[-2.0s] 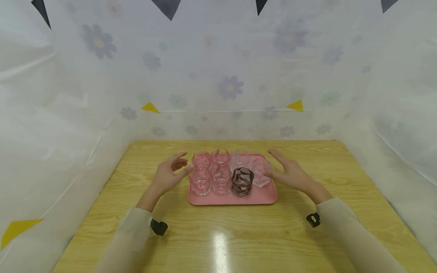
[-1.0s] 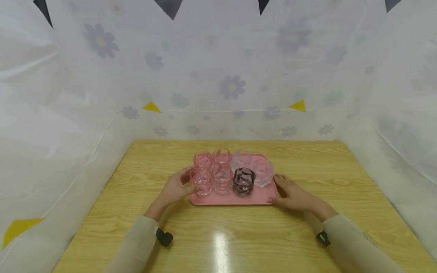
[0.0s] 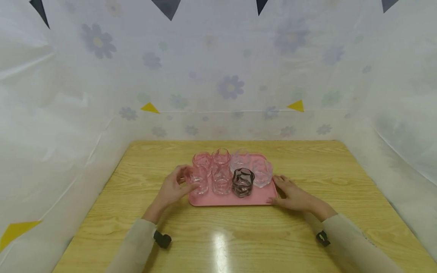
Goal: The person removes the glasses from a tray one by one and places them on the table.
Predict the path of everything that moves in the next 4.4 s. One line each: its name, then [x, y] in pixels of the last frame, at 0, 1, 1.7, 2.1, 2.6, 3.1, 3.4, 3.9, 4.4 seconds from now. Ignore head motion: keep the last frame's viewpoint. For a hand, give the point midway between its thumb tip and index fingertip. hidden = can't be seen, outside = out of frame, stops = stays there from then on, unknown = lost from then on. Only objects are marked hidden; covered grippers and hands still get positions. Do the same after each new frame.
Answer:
pink faceted glass: [197, 180] [157, 163] [144, 161] [138, 161] [133, 162] stops
left hand: [197, 177] [156, 160] [142, 157] [136, 157] [132, 159] [130, 159] [129, 159] [130, 147] [162, 151]

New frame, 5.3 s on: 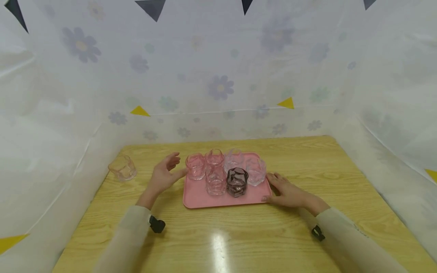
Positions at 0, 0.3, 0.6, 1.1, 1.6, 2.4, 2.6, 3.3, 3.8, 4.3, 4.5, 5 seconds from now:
pink faceted glass: [196, 167] [196, 167] [196, 167] [195, 166] [195, 166] [191, 163] [185, 162] [159, 165] [150, 167] [145, 167] stops
left hand: [186, 161] [192, 163] [194, 164] [195, 165] [196, 164] [191, 161] [186, 160] [159, 163] [148, 166] [145, 170] stops

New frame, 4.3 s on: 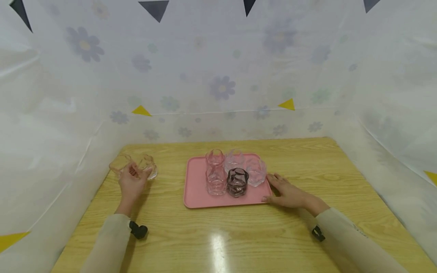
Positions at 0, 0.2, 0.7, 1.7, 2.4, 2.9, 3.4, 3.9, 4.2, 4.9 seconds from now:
left hand: [146, 169] [147, 170] [148, 169] [152, 157] [184, 161] [204, 171] [215, 178] stops

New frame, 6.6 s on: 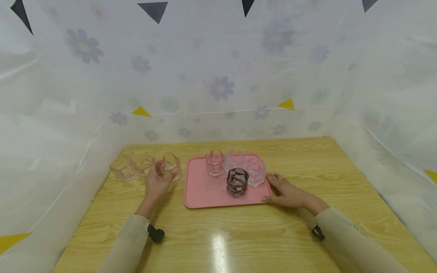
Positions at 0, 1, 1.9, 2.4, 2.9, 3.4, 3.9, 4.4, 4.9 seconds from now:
left hand: [172, 166] [169, 167] [165, 163] [181, 155] [204, 159] [212, 160] stops

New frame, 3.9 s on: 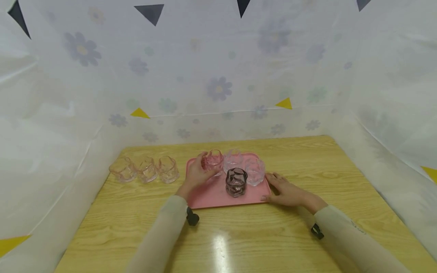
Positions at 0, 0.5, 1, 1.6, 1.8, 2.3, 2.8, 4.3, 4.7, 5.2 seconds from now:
pink faceted glass: [213, 163] [213, 163] [210, 163] [189, 169] [178, 174] [159, 181] [135, 187] [112, 190] stops
left hand: [215, 160] [216, 160] [214, 162] [192, 168] [182, 172] [161, 180] [136, 185] [111, 190] [110, 186] [110, 175]

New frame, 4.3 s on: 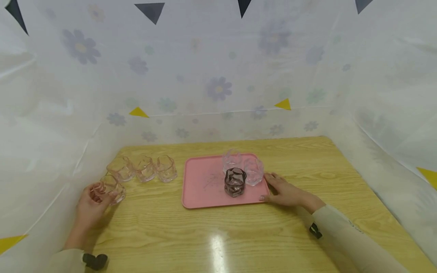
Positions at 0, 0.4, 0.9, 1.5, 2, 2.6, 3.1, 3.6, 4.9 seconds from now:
dark smoky faceted glass: [235, 182] [235, 182] [235, 182] [235, 182] [235, 182] [235, 182] [235, 182] [235, 182] [224, 185]
left hand: [109, 189] [107, 185] [108, 174] [162, 173] [197, 178] [219, 181] [233, 182] [237, 181] [227, 182]

